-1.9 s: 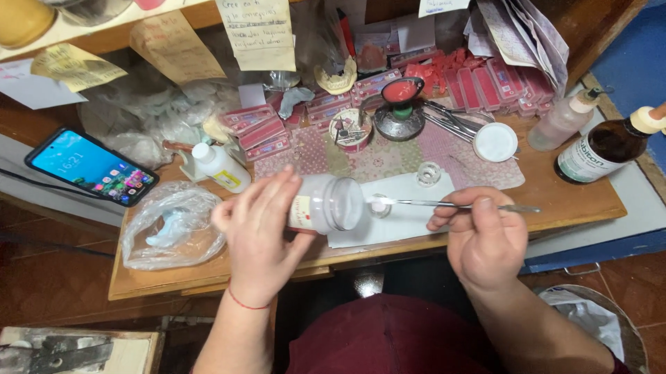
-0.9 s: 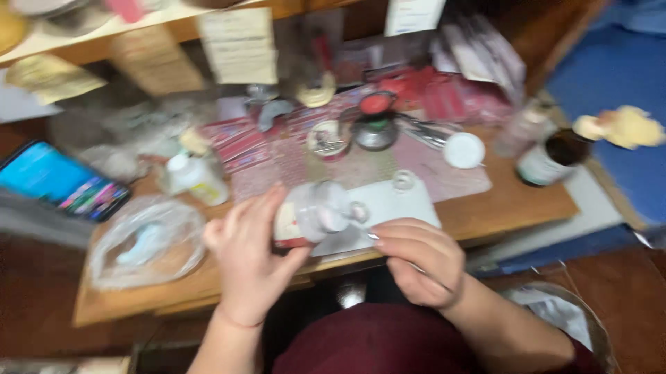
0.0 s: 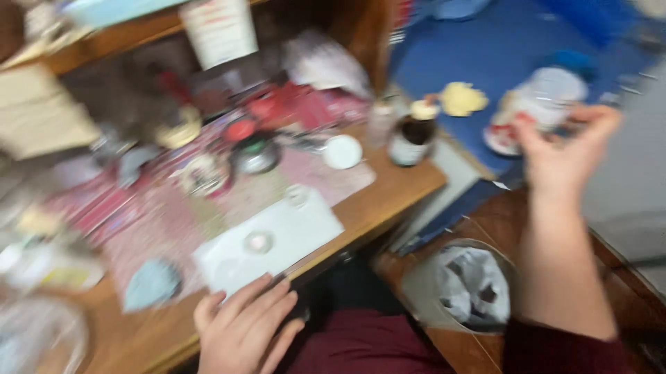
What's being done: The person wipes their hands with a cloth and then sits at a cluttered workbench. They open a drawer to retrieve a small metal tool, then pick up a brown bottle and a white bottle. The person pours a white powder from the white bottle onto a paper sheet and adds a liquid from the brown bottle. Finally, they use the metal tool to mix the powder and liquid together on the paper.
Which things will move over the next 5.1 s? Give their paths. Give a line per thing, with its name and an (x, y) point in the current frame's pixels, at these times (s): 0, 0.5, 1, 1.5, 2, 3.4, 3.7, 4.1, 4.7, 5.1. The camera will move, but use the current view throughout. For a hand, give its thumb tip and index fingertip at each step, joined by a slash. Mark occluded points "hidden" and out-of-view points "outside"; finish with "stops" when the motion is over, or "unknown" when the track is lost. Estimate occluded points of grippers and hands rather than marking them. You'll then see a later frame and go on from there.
white powder jar with red label: (533, 112) hidden hidden hidden hidden (451, 125) (451, 125) hidden hidden hidden
thin metal spatula: hidden hidden (295, 220) (305, 219) (300, 212) (300, 212) (300, 212) (303, 209) (322, 214) (303, 233)
small white bottle with yellow label: (54, 267) (54, 267) (54, 267) (54, 267) (57, 259) (201, 318) (183, 302) (193, 270) (209, 257) (217, 254)
translucent white bottle cap: (10, 260) (10, 260) (10, 260) (10, 260) (24, 257) (185, 302) (307, 183) stops
small glass mixing dish with powder: (258, 242) (258, 242) (253, 258) (256, 249) stops
left hand: (297, 321)/(287, 294) (257, 270)/(223, 239) (262, 266)/(237, 249) (239, 294)/(202, 267) (78, 265)/(8, 270) (220, 327)/(190, 284) (203, 312)/(164, 263) (190, 292)/(162, 253) (198, 279)/(187, 239) (202, 276)/(199, 236)
right hand: (524, 131)/(578, 119) (425, 194)/(432, 154) (336, 226)/(324, 227) (347, 209)/(349, 208) unknown

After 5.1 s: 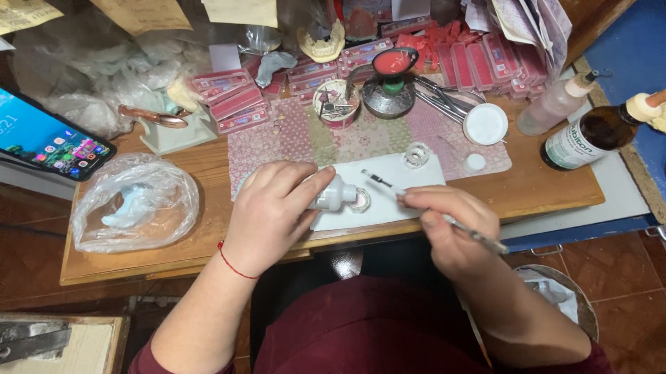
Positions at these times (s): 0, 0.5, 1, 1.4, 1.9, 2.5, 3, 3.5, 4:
thin metal spatula: (435, 212) (410, 229) (412, 229) (412, 231) (412, 235) (414, 238) (413, 238) (410, 239) (422, 237)
right hand: (425, 209)/(415, 195) (399, 228)/(393, 216) (401, 227)/(396, 215) (401, 229)/(397, 218) (404, 231)/(398, 220) (406, 232)/(400, 220) (408, 232)/(399, 220) (408, 233)/(400, 220) (418, 231)/(411, 216)

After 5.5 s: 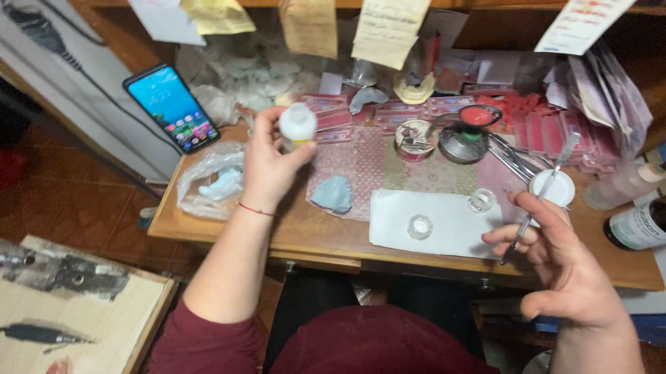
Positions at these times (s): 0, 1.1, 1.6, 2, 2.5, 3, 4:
thin metal spatula: (539, 199) (511, 244) (549, 234) stops
small white bottle with yellow label: (298, 128) (305, 144) stops
small pink pigment bottle: hidden outside (442, 251) (497, 234) (525, 233) (528, 234) (504, 242)
small white dropper cap: hidden outside (453, 236) (517, 224) (549, 224) (552, 226) (523, 232)
left hand: (318, 149)/(292, 113) outside (451, 243)/(463, 221) outside outside outside outside
right hand: (520, 283)/(522, 204) (532, 248)/(527, 231) (443, 272)/(454, 215) (486, 247)/(506, 207) (513, 243)/(538, 207) (516, 245)/(544, 209) (493, 258)/(517, 217)

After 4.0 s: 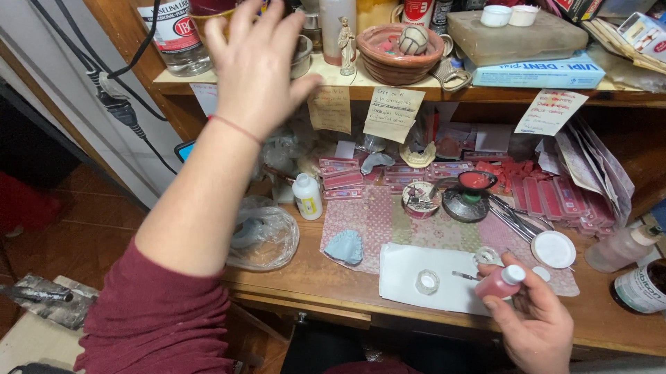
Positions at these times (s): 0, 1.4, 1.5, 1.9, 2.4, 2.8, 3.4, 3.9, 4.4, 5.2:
small pink pigment bottle: (497, 285) (431, 309) (431, 309) (434, 308) (462, 273) (452, 270) (450, 269) (447, 270) (446, 270) (452, 267)
small white dropper cap: (513, 274) (421, 294) (421, 293) (418, 290) (434, 328) stops
left hand: (314, 82)/(301, 33) (420, 308)/(417, 285) (423, 308)/(403, 285) (424, 301)/(399, 289) (442, 339)/(426, 323) stops
right hand: (488, 301)/(506, 260) (421, 328)/(424, 292) (419, 327)/(423, 291) (419, 324)/(428, 294) (466, 281)/(463, 259) (458, 278)/(448, 260) (449, 280)/(443, 261) (445, 280)/(441, 261) (448, 280)/(441, 261) (454, 273)/(450, 257)

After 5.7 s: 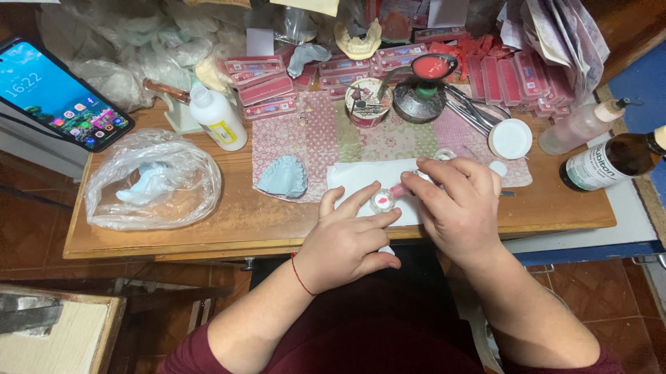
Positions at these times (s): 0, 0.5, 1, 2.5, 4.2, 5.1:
thin metal spatula: (506, 193) (506, 193) (506, 193) (506, 193) (483, 196) (460, 195)
small pink pigment bottle: (407, 187) (421, 187) (404, 209) (370, 212) hidden hidden
small white dropper cap: (386, 250) (383, 252) (369, 183) (346, 199) hidden hidden
left hand: (397, 268)/(376, 250) (395, 272)/(373, 253) (381, 190)/(367, 188) (347, 196)/(340, 186) (216, 31)/outside (390, 219)/(379, 189)
right hand: (409, 193)/(406, 177) (415, 203)/(424, 172) (385, 221)/(412, 195) (367, 232)/(388, 215) (497, 211)/(488, 196) (438, 198)/(432, 189)

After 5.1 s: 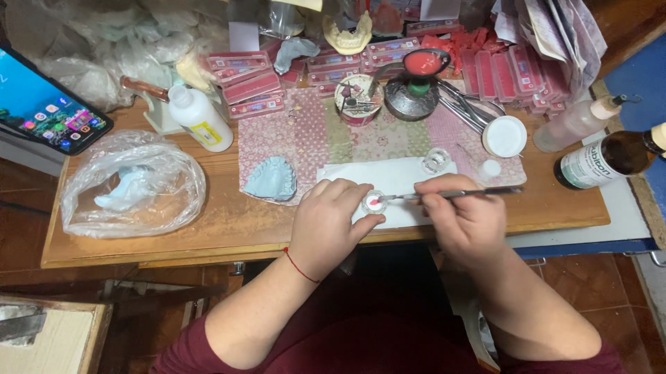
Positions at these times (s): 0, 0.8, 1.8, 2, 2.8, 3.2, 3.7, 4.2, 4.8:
thin metal spatula: (450, 194) (423, 188) (419, 185) (415, 185) (404, 196) (437, 209) (441, 237) (416, 195) (382, 186)
small glass mixing dish with powder: (374, 203) (374, 201) (373, 200) (373, 199) (373, 202) (372, 201) (372, 202) (369, 204) (360, 208)
right hand: (428, 196)/(422, 187) (397, 195)/(400, 197) (399, 194)/(398, 192) (397, 193)/(395, 193) (396, 196)/(396, 194) (422, 211)/(416, 204) (430, 233)/(430, 225) (401, 199)/(398, 184) (367, 206)/(383, 196)

